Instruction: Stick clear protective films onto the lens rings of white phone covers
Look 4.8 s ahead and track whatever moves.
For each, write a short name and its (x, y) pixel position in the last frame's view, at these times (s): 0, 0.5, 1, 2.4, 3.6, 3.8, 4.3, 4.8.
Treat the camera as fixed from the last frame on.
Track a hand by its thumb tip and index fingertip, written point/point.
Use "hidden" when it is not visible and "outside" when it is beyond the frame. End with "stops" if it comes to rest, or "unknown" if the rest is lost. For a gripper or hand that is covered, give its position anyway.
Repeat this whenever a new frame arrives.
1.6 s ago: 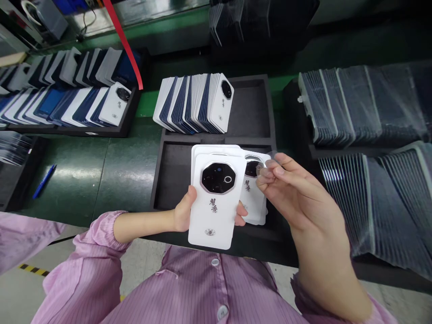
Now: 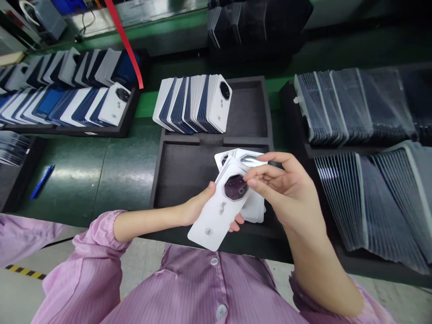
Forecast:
white phone cover: hidden hidden hidden (226, 199) (218, 196) stops
clear protective lens film: hidden hidden hidden hidden (269, 176) (273, 167) (281, 151) (280, 151)
left hand: (214, 176)/(243, 212) (215, 177)/(242, 215) (216, 178)/(243, 213) (217, 191)/(240, 210) (189, 186)/(241, 211) (186, 187)/(243, 210) (189, 189)/(246, 212) (190, 187)/(245, 209)
right hand: (247, 179)/(260, 162) (245, 181)/(253, 164) (239, 183)/(250, 165) (244, 182)/(246, 171) (311, 177)/(302, 190) (302, 153)/(311, 160) (280, 160)/(283, 158) (280, 161)/(284, 160)

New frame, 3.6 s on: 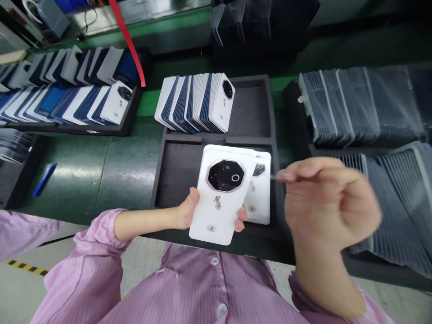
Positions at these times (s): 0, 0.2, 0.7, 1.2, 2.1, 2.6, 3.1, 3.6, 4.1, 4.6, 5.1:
white phone cover: (220, 196) (219, 196) (220, 196) (220, 195) (226, 200) (226, 201) (232, 203) (322, 162) (257, 187) stops
white phone cover: hidden hidden hidden hidden hidden hidden hidden (196, 168) (219, 183) (233, 202) (235, 203)
clear protective lens film: (273, 176) (277, 168) (285, 151) (284, 151) (246, 183) (240, 185) (238, 179) (343, 158) (254, 164) hidden hidden
left hand: (191, 186)/(244, 211) (188, 186)/(245, 211) (191, 188)/(248, 212) (192, 186)/(247, 210) (211, 178)/(244, 217) (212, 177)/(244, 210) (229, 191)/(251, 204) (206, 172)/(217, 168) (196, 171)/(237, 197) (232, 203)/(248, 191) (236, 209)/(249, 195)
right hand: (317, 178)/(307, 191) (307, 153)/(317, 161) (284, 160)/(287, 158) (283, 161)/(288, 160) (257, 183)/(275, 166) (253, 185)/(267, 168) (236, 186)/(252, 156) (320, 164)/(367, 158) (265, 166)/(275, 146) (256, 179)/(257, 173) (264, 175)/(261, 180)

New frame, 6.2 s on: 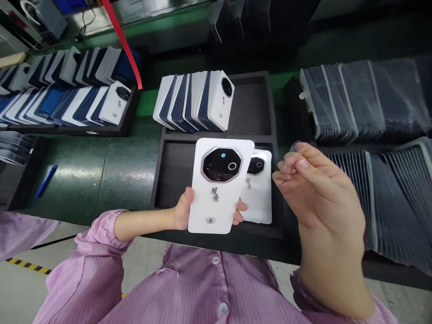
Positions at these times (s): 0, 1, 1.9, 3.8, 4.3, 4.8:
white phone cover: (218, 186) (219, 187) (227, 199) (240, 178) (242, 169) (248, 165)
stack of white phone covers with blue inner sides: (255, 188) (255, 188) (255, 188) (255, 188) (247, 186) (249, 182)
clear protective lens film: (295, 148) (293, 151) (269, 170) (239, 161) (245, 155) (250, 151)
left hand: (191, 188)/(241, 200) (191, 187)/(244, 204) (210, 180)/(242, 211) (245, 191)/(241, 166) (244, 167)/(236, 160) unknown
right hand: (291, 161)/(297, 148) (285, 163)/(289, 157) (278, 169)/(289, 160) (240, 167)/(247, 153) (245, 181)/(249, 154) (246, 170)/(249, 142)

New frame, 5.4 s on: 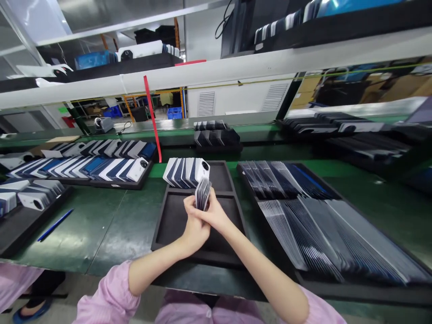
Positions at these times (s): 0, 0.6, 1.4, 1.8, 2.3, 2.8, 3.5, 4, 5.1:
stack of white phone covers with blue inner sides: (203, 195) (207, 208) (210, 226) (195, 217) (202, 222) (202, 220) (202, 220) (202, 220) (196, 212)
left hand: (212, 217)/(199, 198) (224, 220)/(222, 206) (218, 216)/(227, 214) (198, 207)/(204, 209) (196, 215)/(207, 212) (195, 214)/(205, 213) (195, 213)/(206, 213) (195, 212)/(205, 208) (190, 202)/(194, 202)
right hand: (190, 212)/(200, 185) (195, 238)/(192, 203) (209, 226)/(189, 230) (195, 225)/(207, 210) (202, 212)/(203, 204) (202, 213)/(204, 202) (202, 213)/(204, 203) (201, 212)/(204, 203) (227, 197)/(229, 195)

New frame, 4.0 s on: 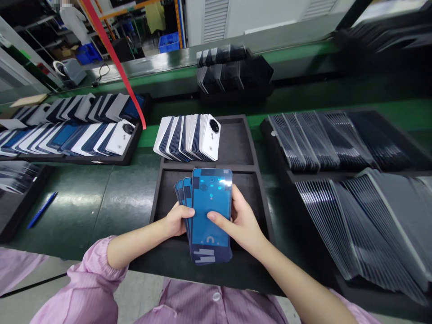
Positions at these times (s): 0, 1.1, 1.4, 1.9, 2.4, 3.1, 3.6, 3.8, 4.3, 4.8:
stack of white phone covers with blue inner sides: (207, 216) (198, 200) (198, 201) (199, 203) (203, 199) (181, 192) (186, 191) (184, 191) (182, 191) (192, 196)
bunch of phone covers with blue inner sides: hidden (245, 187) (259, 183) (237, 191) (235, 190) (268, 179) (259, 184) (249, 189) (245, 191) (235, 197)
left hand: (197, 211)/(212, 195) (190, 187)/(195, 184) (192, 191)/(198, 184) (194, 193)/(199, 185) (203, 195)/(204, 185) (186, 205)/(190, 167) (189, 209)/(205, 181) (168, 182)/(205, 179) (171, 178)/(200, 173) (191, 187)/(196, 179)
right hand: (206, 211)/(211, 190) (246, 179)/(248, 173) (261, 180)/(266, 172) (234, 187)/(235, 175) (213, 199)/(224, 179) (267, 185)/(273, 181) (262, 184)/(264, 180) (253, 187)/(254, 184) (241, 179)/(243, 180) (225, 194)/(230, 187)

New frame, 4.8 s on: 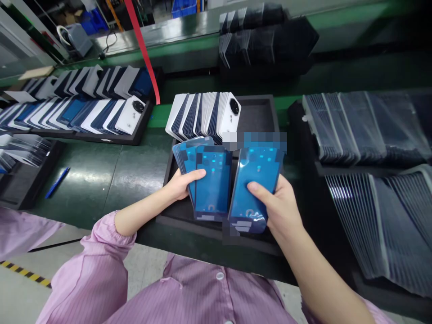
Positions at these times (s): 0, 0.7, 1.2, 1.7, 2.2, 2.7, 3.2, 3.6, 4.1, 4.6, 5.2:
stack of white phone covers with blue inner sides: (206, 180) (200, 175) (201, 179) (202, 181) (207, 181) (202, 175) (200, 179) (200, 178) (204, 173) (198, 176) (196, 177)
left hand: (206, 170)/(210, 163) (195, 162)/(216, 161) (183, 162)/(221, 163) (182, 158)/(222, 164) (206, 171)/(213, 167) (189, 159)/(217, 160) (183, 155)/(219, 162) (195, 161)/(217, 160) (203, 167)/(206, 161) (193, 163)/(203, 161) (193, 164)/(202, 161)
right hand: (245, 180)/(249, 173) (251, 170)/(248, 166) (253, 173)/(250, 169) (250, 179)/(251, 176) (246, 182)/(243, 176) (250, 171)/(247, 166) (251, 171)/(251, 167) (250, 174)/(249, 167) (242, 182)/(241, 170) (246, 178)/(246, 168) (246, 181)/(243, 162)

